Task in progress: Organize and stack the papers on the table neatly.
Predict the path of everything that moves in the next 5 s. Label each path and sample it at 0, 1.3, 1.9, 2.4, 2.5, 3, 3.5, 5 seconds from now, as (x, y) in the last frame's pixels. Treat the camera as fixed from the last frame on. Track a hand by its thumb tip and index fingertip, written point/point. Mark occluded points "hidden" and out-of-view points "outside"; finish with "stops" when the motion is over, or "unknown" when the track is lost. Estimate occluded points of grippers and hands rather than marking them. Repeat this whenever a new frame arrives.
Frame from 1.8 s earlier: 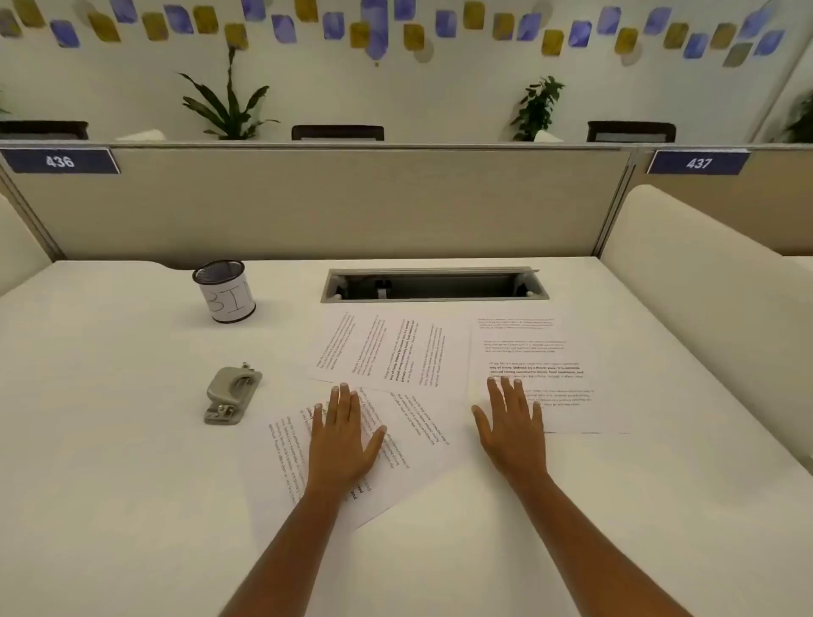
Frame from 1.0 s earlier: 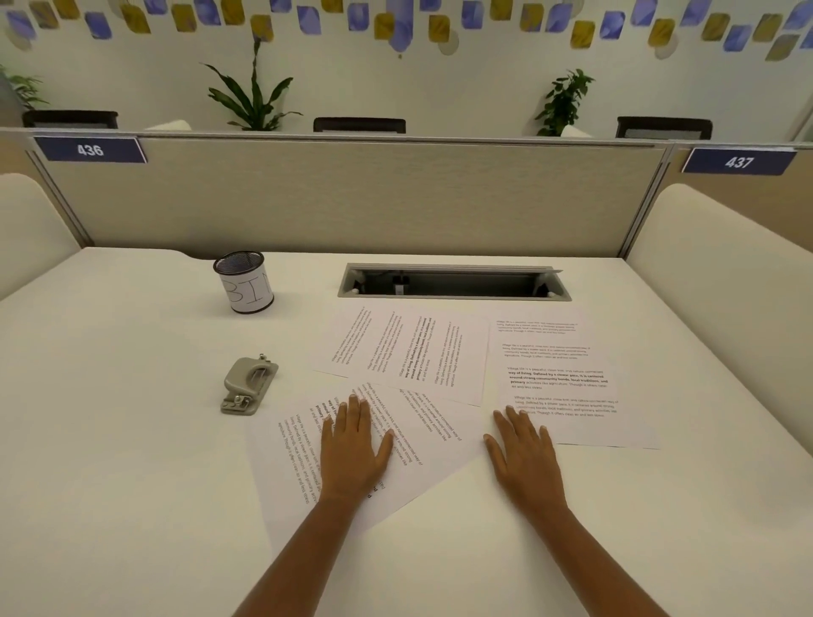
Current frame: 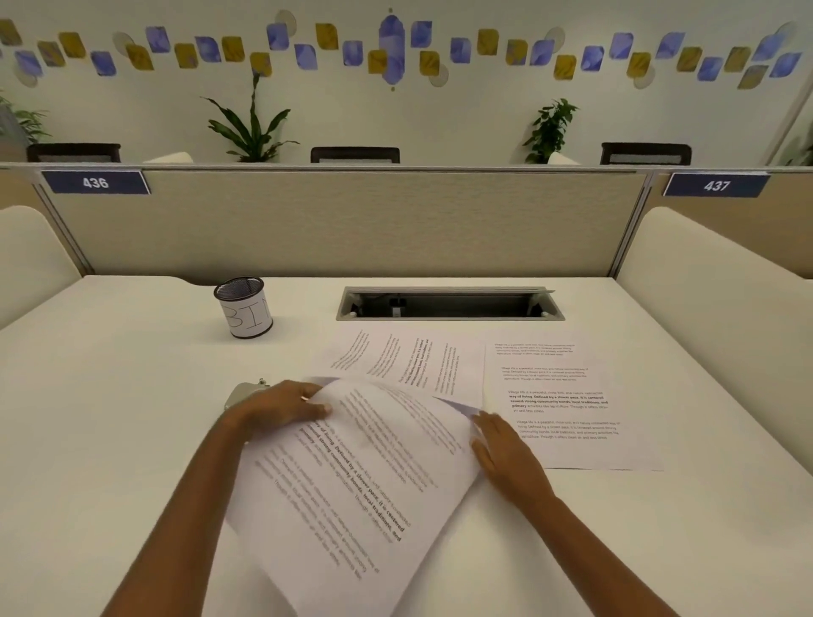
printed paper sheet: (356, 483) (355, 439) (354, 442) (372, 423) (380, 419) (396, 425) (389, 449) (436, 378)
printed paper sheet: (406, 359) (444, 403) (444, 410) (450, 392) hidden hidden hidden hidden
left hand: (331, 409)/(335, 406) (290, 438)/(296, 429) (288, 447)/(295, 437) (309, 444)/(318, 434) (319, 442)/(325, 431) (348, 440)/(341, 415) (337, 456)/(333, 432) (372, 388)/(376, 373)
right hand: (473, 436)/(472, 409) (432, 453)/(427, 444) (457, 433)/(488, 391) (459, 421)/(460, 408) (465, 427)/(461, 411) (510, 404)/(510, 403) (545, 435)/(547, 404) (509, 387)/(505, 375)

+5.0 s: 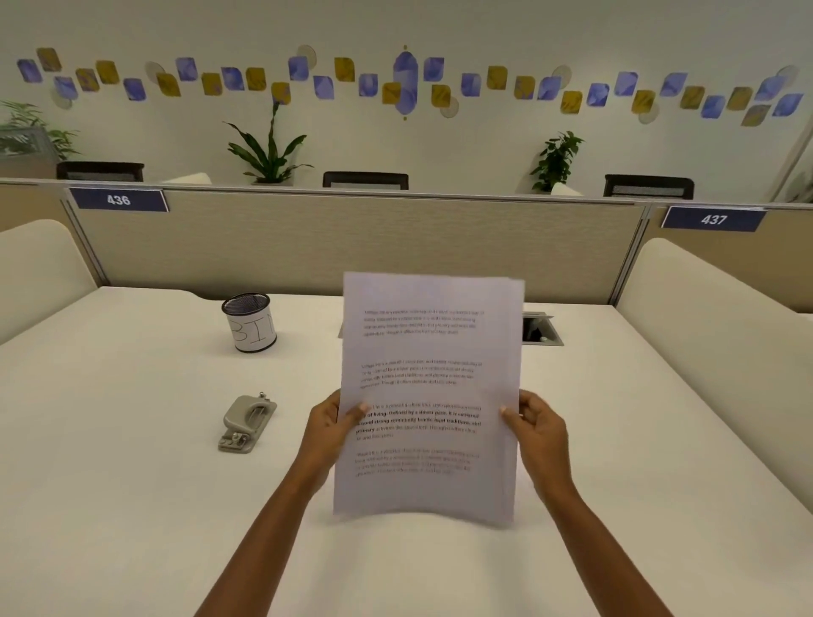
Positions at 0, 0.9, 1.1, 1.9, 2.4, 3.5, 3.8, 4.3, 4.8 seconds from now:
printed paper sheet: (429, 397) (419, 390) (415, 391) (439, 406) (438, 401) (475, 397) (448, 402) (431, 376) (419, 382)
left hand: (367, 404)/(372, 390) (378, 402)/(382, 386) (395, 400)/(388, 388) (335, 405)/(340, 392) (334, 401)/(335, 380) (357, 422)/(356, 406) (372, 408)/(380, 397) (352, 384)/(357, 363) (356, 392)/(365, 384)
right hand: (502, 409)/(498, 397) (485, 445)/(510, 427) (483, 450)/(480, 442) (537, 424)/(533, 417) (535, 416)/(529, 404) (526, 426)/(527, 411) (513, 400)/(504, 390) (498, 383)/(494, 371) (489, 442)/(504, 421)

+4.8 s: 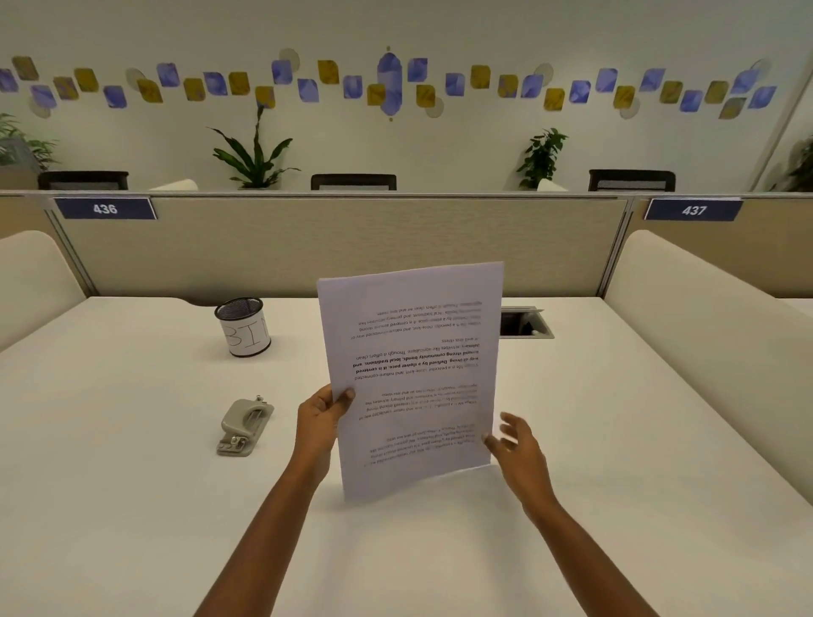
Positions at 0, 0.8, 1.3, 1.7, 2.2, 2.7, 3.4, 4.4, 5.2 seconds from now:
printed paper sheet: (414, 378) (449, 389) (428, 399) (433, 396) (431, 402) (432, 405) (455, 405) (426, 366) (424, 427)
left hand: (353, 391)/(361, 382) (317, 387)/(318, 376) (285, 368)/(321, 361) (335, 399)/(338, 385) (338, 412)/(339, 402) (360, 419)/(363, 412) (348, 413)/(353, 402) (348, 400)/(357, 386) (239, 415)/(225, 435)
right hand: (485, 434)/(499, 413) (522, 438)/(525, 420) (522, 414)/(518, 399) (527, 416)/(524, 399) (522, 416)/(527, 398) (489, 450)/(509, 449) (500, 434)/(500, 414) (485, 403)/(479, 388) (478, 451)/(467, 445)

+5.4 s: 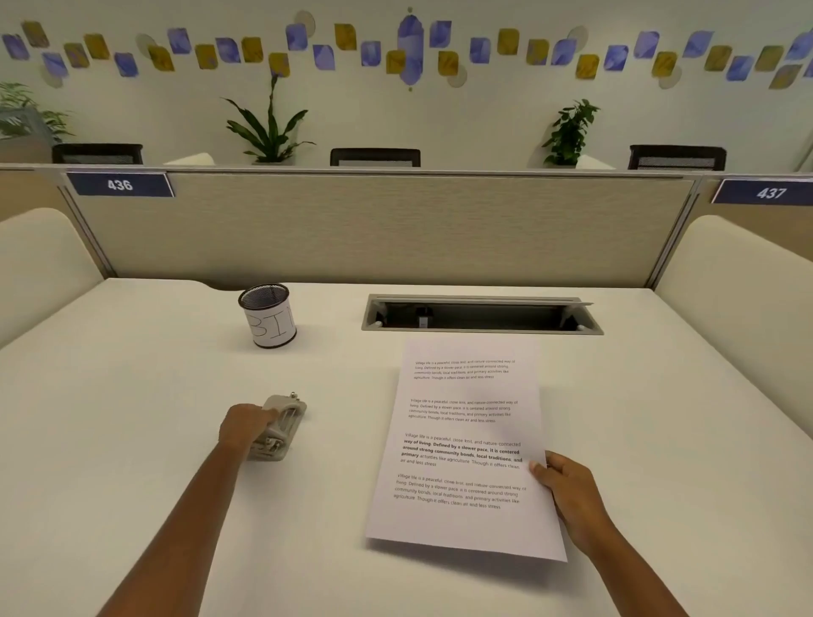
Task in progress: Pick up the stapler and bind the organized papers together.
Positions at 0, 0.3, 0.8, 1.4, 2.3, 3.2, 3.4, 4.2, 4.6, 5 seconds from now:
printed paper sheet: (469, 440) (465, 436) (475, 445) (476, 446) (488, 450) (521, 442) (549, 444) (555, 450) (558, 453) (553, 457)
grey hole punch (stapler): (278, 426) (323, 424) (375, 421) (388, 427) (398, 431) (363, 417) (328, 418) (311, 421) stops
left hand: (276, 413)/(271, 423) (319, 414)/(316, 418) (372, 407)/(363, 416) (386, 414)/(386, 413) (392, 423)/(396, 421) (361, 401)/(363, 405) (327, 402)/(328, 405) (312, 408)/(305, 423) (310, 415)/(296, 419) (372, 411)/(367, 393)
right hand: (531, 467)/(518, 459) (529, 467)/(516, 456) (547, 472)/(533, 460) (554, 469)/(539, 456) (560, 477)/(546, 463) (594, 472)/(581, 457) (621, 477)/(610, 462) (625, 485)/(615, 469) (629, 490)/(616, 472) (628, 493)/(613, 474)

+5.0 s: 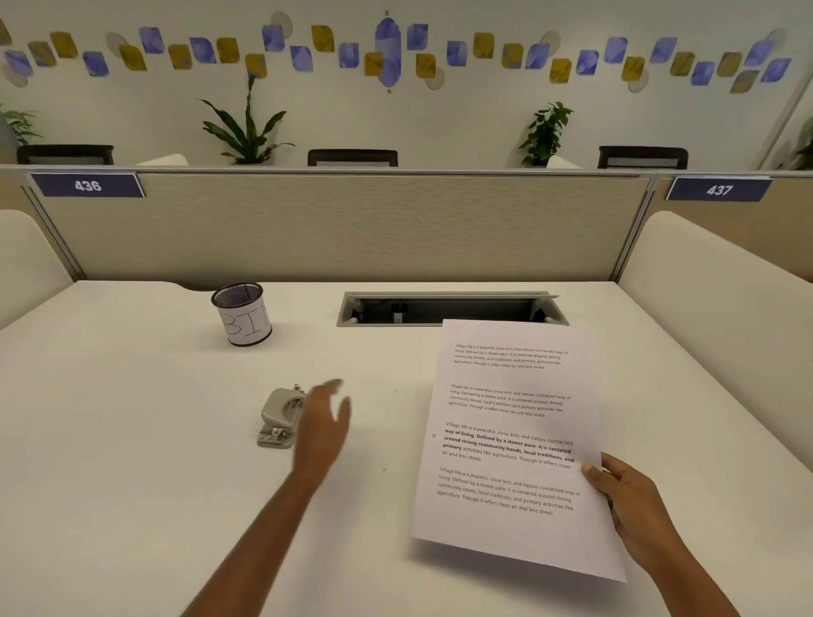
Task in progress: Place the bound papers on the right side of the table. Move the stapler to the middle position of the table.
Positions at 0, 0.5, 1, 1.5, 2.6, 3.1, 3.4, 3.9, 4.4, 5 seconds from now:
printed paper sheet: (516, 439) (533, 396) (547, 388) (547, 395) (557, 396) (558, 388) stops
left hand: (343, 401)/(338, 385) (441, 403)/(452, 395) (448, 427)/(466, 424) (478, 417)/(490, 424) (504, 394)/(504, 402) (506, 398)/(488, 386) (465, 411)/(460, 388) (298, 454)/(303, 427) (209, 458)/(215, 429) (209, 421)/(212, 403)
right hand: (582, 468)/(570, 452) (610, 438)/(601, 422) (615, 454)/(602, 442) (628, 431)/(622, 421) (631, 411)/(630, 399) (634, 402)/(635, 392) (567, 417)/(559, 415) (425, 455)/(416, 456) (384, 460)/(386, 463) (373, 443)/(376, 449)

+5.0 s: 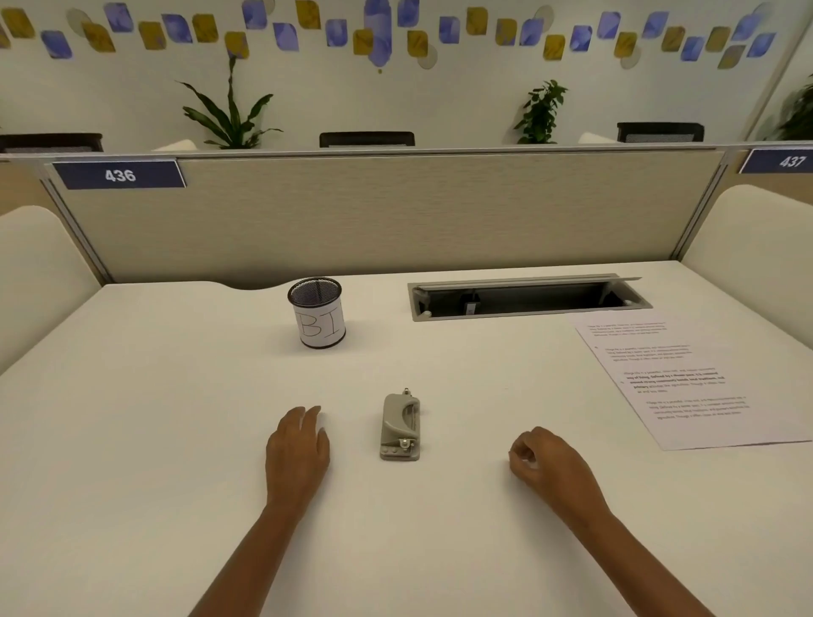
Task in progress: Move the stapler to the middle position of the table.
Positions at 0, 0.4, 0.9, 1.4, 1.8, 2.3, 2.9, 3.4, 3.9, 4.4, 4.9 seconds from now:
left hand: (317, 435)/(313, 415) (315, 393)/(307, 374) (318, 392)/(309, 369) (317, 394)/(308, 373) (312, 409)/(308, 389) (315, 431)/(311, 409) (314, 436)/(311, 414) (312, 436)/(309, 415) (312, 436)/(308, 415) (313, 415)/(304, 391) (311, 396)/(304, 373)
right hand: (516, 449)/(518, 455) (376, 337)/(378, 342) (335, 280)/(336, 292) (405, 322)/(405, 325) (543, 409)/(535, 411) (536, 439)/(529, 433) (578, 455)/(569, 432) (552, 443)/(546, 449) (550, 436)/(549, 447) (411, 345)/(409, 349) (324, 264)/(324, 275)

